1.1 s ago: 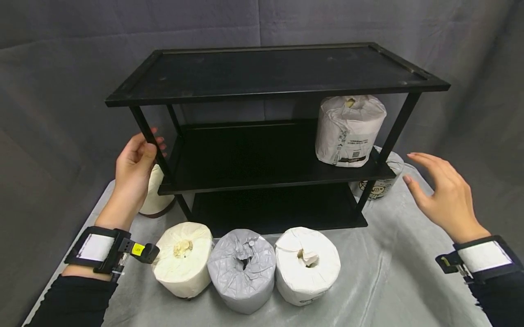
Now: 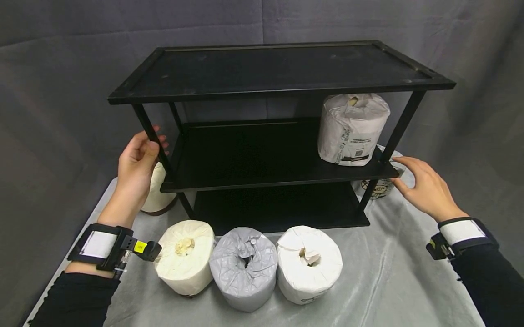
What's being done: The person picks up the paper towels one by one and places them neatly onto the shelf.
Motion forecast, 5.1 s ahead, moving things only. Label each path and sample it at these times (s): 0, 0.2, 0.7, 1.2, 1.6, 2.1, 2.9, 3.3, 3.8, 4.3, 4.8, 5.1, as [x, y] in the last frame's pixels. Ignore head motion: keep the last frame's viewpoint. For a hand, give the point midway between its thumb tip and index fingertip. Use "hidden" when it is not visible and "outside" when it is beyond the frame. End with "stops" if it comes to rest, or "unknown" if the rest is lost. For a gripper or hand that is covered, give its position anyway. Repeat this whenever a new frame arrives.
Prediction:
light grey wrapped paper roll with cartoon print: [382, 174] [382, 174] [382, 174] [382, 174] [381, 176] [381, 176] [382, 176] [385, 176] [388, 180] [394, 185] [401, 191] [405, 197]
right hand: [386, 169] [384, 169] [379, 170] [373, 175] [372, 179] [374, 179] [377, 178] [380, 178] [385, 181] [390, 187] [394, 190] [402, 198]

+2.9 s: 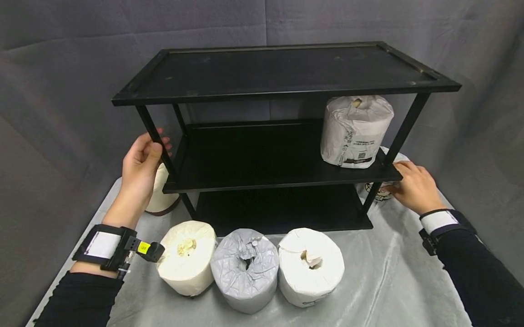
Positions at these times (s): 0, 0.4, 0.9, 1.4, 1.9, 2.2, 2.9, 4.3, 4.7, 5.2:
light grey wrapped paper roll with cartoon print: [386, 178] [389, 178] [392, 183] [398, 188] [405, 194] [409, 200] [415, 215] [403, 226] [394, 225] [381, 216]
right hand: [380, 180] [383, 181] [389, 184] [394, 189] [398, 193] [406, 201] [413, 219] [407, 237] [400, 239] [391, 233]

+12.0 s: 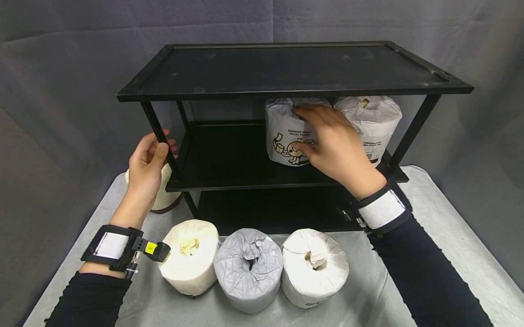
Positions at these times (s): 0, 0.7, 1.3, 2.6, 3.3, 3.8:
right hand: [294, 129] [304, 151] [302, 193] [317, 260] [327, 266] [324, 275]

